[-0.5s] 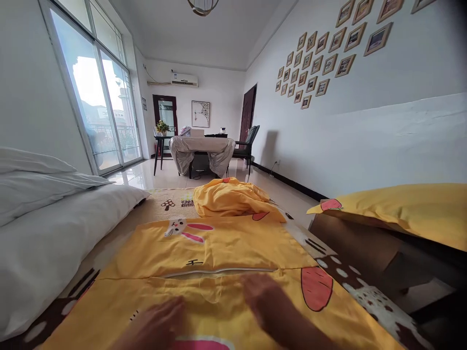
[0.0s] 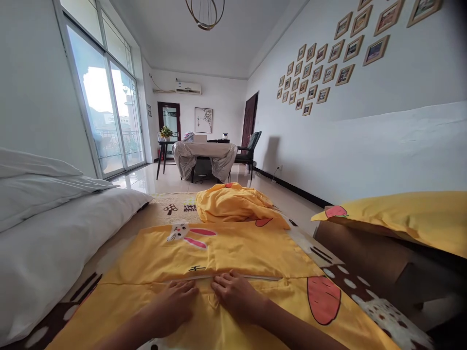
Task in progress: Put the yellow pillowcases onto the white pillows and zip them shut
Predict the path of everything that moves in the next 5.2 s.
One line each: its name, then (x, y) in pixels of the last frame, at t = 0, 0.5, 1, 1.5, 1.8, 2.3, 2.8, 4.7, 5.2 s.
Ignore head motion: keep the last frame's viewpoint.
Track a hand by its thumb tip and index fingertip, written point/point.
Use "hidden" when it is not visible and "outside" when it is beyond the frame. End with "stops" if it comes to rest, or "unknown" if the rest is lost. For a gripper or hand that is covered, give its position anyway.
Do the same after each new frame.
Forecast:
yellow rabbit-print pillowcase: (215, 284) (215, 284) (214, 281) (214, 281) (213, 281) (214, 281) (215, 280) hidden (212, 300)
left hand: (189, 310)/(201, 302) (195, 295)/(200, 294) (199, 295)/(200, 305) (196, 291)/(196, 303) (197, 295)/(200, 302) (193, 291)/(197, 290) (176, 284)/(176, 293) unknown

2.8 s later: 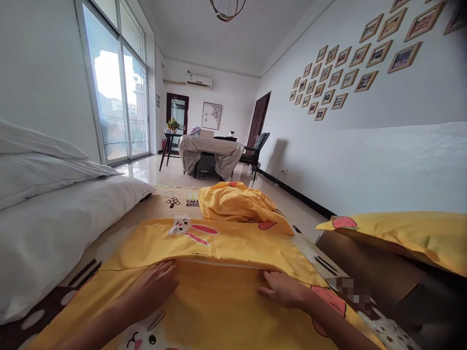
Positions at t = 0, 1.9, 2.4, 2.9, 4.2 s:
yellow rabbit-print pillowcase: (215, 280) hidden (212, 300) (212, 300) (214, 271)

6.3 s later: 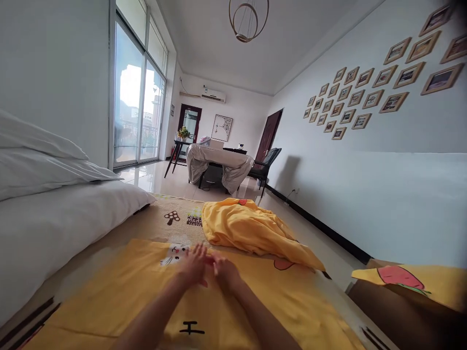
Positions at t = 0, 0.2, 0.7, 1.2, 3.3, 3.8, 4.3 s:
left hand: (202, 269)/(205, 249) (207, 268)/(210, 256) (114, 271)/(125, 258) (208, 289)/(211, 274) outside unknown
right hand: (217, 264)/(212, 255) (220, 271)/(214, 260) (311, 300)/(303, 286) (209, 285)/(206, 270) unknown

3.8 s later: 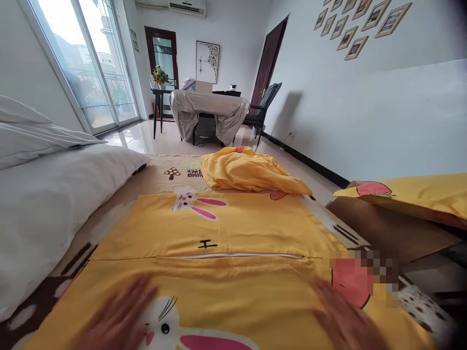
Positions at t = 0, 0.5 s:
right hand: (317, 316)/(307, 286) (278, 275)/(272, 264)

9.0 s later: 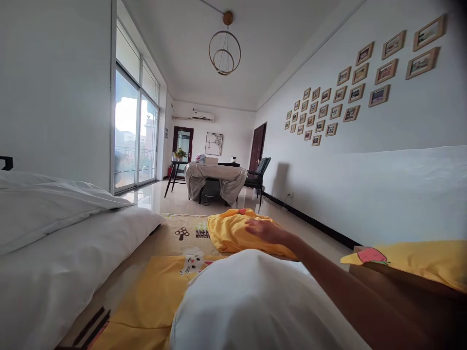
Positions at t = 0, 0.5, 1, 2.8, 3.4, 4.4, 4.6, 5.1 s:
white pillow: hidden (273, 292) (293, 300) (305, 331) (298, 302) (301, 297) stops

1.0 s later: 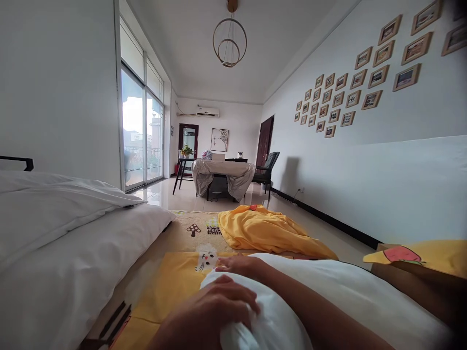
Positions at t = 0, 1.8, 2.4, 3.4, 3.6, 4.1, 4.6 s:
white pillow: (325, 303) (340, 338) (328, 305) (334, 301) (336, 300) (334, 304) (334, 305)
left hand: (247, 344)/(256, 344) (225, 303)/(222, 299) (221, 330)/(228, 335) (239, 283)/(239, 292) (243, 288)/(245, 281) (228, 296)/(235, 293) (212, 312)/(212, 308)
right hand: (216, 265)/(219, 259) (235, 274)/(235, 268) (244, 278)/(246, 274) (244, 305)/(248, 295) (247, 303)/(251, 302) (269, 277)/(272, 285) (270, 275)/(274, 282)

